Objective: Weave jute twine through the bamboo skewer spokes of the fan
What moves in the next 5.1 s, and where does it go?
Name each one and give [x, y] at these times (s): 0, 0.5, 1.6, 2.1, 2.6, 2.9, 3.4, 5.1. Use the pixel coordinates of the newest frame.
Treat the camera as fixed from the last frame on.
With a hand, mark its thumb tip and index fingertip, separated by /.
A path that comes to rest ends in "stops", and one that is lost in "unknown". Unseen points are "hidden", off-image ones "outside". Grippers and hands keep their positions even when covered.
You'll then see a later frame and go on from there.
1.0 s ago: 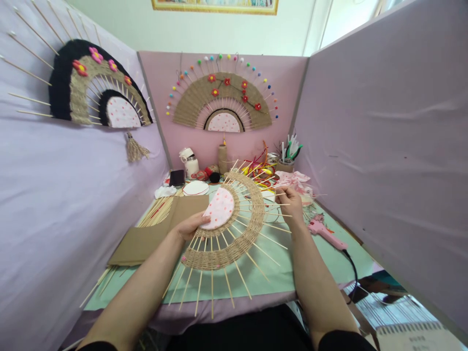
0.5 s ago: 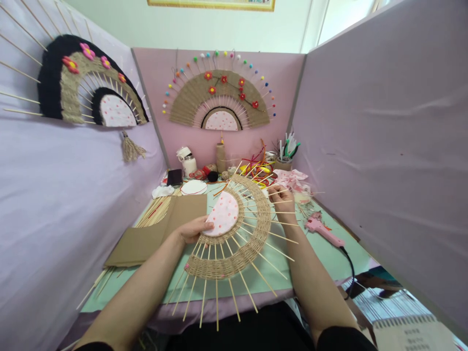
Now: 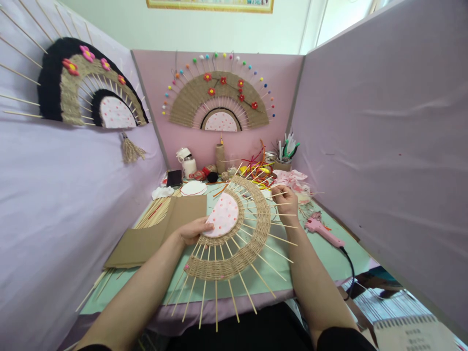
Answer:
woven jute fan with bamboo spokes: [233, 229] [234, 233] [231, 227] [228, 232] [225, 238] [222, 239] [216, 239] [215, 240]
jute twine strand: [271, 191] [283, 192] hidden hidden hidden hidden [245, 178] [225, 179]
left hand: [214, 228]/[223, 225] [214, 231]/[225, 227] [210, 230]/[220, 225] [208, 225]/[205, 231] [225, 193]/[234, 190] [221, 187]/[233, 186] [217, 184]/[230, 182] [210, 183]/[225, 182]
right hand: [272, 188]/[272, 192] [290, 184]/[287, 190] unknown

